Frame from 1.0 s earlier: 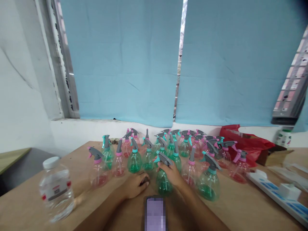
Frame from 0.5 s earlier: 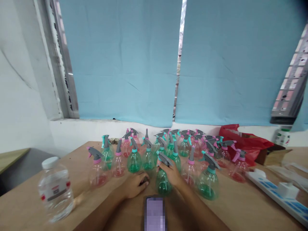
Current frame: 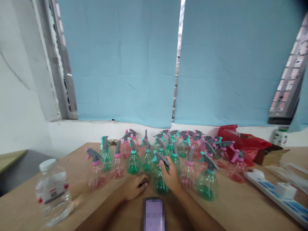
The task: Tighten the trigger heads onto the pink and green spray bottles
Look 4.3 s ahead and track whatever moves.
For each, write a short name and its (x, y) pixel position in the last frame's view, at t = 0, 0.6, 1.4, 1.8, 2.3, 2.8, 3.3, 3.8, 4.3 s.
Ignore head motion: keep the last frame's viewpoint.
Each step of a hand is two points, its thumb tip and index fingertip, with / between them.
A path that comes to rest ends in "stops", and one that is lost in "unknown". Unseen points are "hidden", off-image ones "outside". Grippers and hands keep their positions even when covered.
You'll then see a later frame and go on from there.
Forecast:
green spray bottle with grey trigger: (162, 176) (182, 130) (183, 151) (183, 151) (183, 154) stops
pink spray bottle with grey trigger: (96, 173) (96, 173) (96, 173) (96, 173) (98, 175) (99, 175) (124, 176) (156, 178) (160, 180)
left hand: (147, 185)/(148, 183) (147, 186)/(148, 183) (147, 186)/(148, 183) (146, 184)/(149, 181) (101, 148)/(82, 143) (98, 149)/(94, 147) (118, 149)/(123, 153) (153, 149)/(155, 155) (155, 153)/(157, 151)
right hand: (161, 163)/(160, 162) (190, 112)/(190, 119) (183, 143)/(182, 140) (184, 143)/(184, 141) (173, 129)/(173, 132) (154, 151)/(153, 155) (154, 183)/(150, 173) (157, 170)/(156, 155) (157, 170)/(153, 166)

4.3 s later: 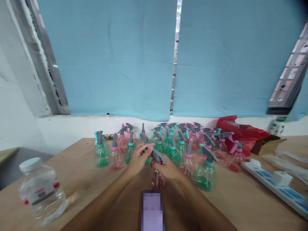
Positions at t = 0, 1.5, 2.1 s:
left hand: (152, 148)/(154, 145) (149, 180)/(151, 175) (148, 180)/(150, 175)

